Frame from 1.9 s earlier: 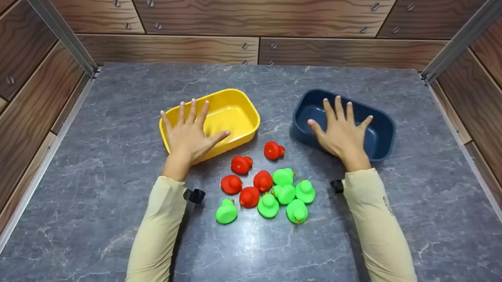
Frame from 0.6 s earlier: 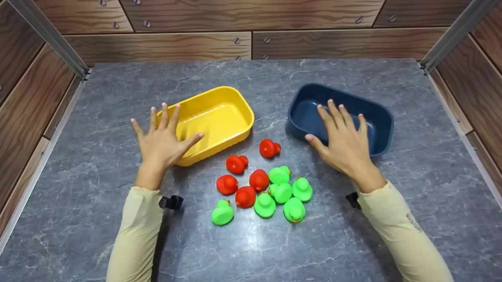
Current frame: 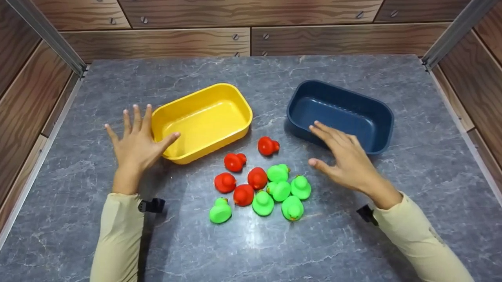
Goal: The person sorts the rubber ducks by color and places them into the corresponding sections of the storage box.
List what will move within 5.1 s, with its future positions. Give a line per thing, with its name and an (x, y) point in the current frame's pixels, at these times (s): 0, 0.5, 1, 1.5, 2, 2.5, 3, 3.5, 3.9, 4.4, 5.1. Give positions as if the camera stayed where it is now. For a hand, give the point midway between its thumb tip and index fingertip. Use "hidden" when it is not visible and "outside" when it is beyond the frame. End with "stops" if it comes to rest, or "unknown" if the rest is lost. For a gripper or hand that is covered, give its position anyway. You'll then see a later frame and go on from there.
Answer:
green rubber duck: (300, 187) (300, 187) (300, 187) (300, 187) (300, 187) (303, 172) (283, 154) (257, 130) (244, 120) (231, 115) (208, 136)
left hand: (174, 123) (170, 131) (167, 136) (168, 139) stops
right hand: (314, 149) (312, 174) (307, 187) (306, 192) (303, 190) (307, 177) (289, 159) (263, 136) (251, 125) (239, 118) (231, 112)

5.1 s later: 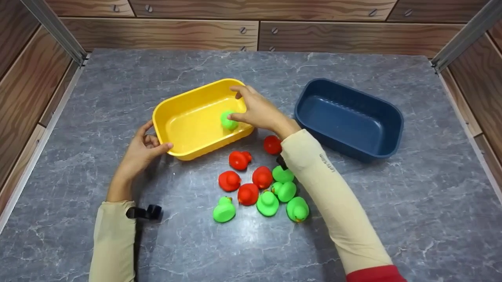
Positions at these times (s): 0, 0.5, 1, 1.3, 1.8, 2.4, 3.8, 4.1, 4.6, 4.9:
right hand: (238, 108) (250, 133) (260, 166) (277, 178) (303, 197) (306, 213) (304, 213) (301, 213) (302, 215) (300, 209)

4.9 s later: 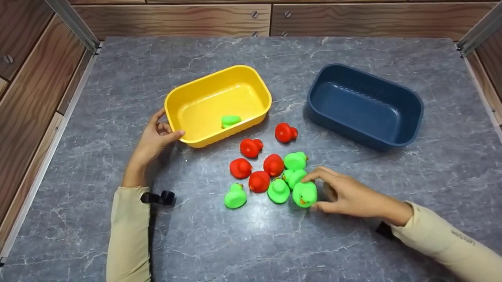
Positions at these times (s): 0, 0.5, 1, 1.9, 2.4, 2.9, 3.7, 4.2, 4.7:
green rubber duck: (304, 193) (286, 173) (272, 135) (238, 84) (241, 80) (254, 112) stops
right hand: (312, 197) (296, 176) (281, 140) (249, 92) (252, 87) (250, 92) (270, 123) (296, 146) (306, 162)

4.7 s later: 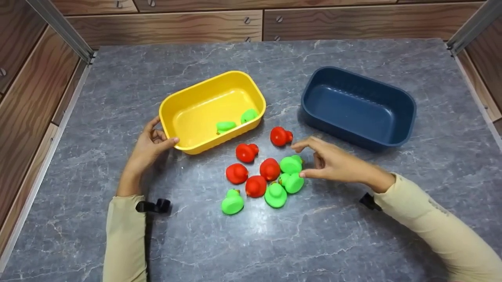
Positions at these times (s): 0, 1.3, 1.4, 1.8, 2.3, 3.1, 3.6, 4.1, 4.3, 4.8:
green rubber duck: (291, 164) (291, 164) (291, 164) (291, 165) (292, 162) (294, 120) (275, 101) (250, 88) (239, 93) (234, 88)
right hand: (302, 165) (299, 168) (299, 167) (298, 168) (300, 165) (302, 127) (285, 107) (260, 95) (251, 97) (244, 94)

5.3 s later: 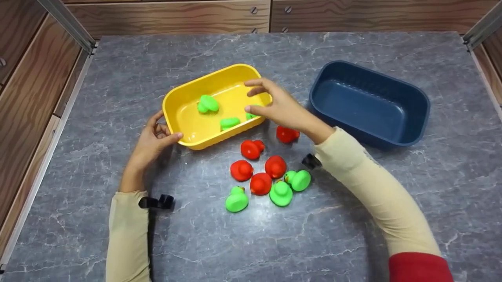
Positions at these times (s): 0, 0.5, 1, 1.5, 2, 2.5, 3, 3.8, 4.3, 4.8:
green rubber duck: (299, 180) (299, 180) (299, 180) (299, 180) (299, 180) (298, 180) (299, 179) (303, 167) (299, 146) (285, 128)
right hand: (252, 102) (275, 138) (297, 163) (299, 180) (298, 184) (300, 186) (300, 186) (303, 171) (300, 151) (288, 133)

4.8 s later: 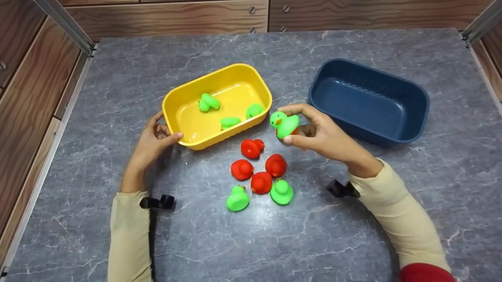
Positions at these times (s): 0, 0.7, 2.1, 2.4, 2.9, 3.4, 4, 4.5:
green rubber duck: (285, 125) (266, 98) (247, 82) (225, 93) stops
right hand: (288, 131) (268, 104) (251, 90) (253, 84) (272, 99) (289, 154) (293, 177) (291, 193)

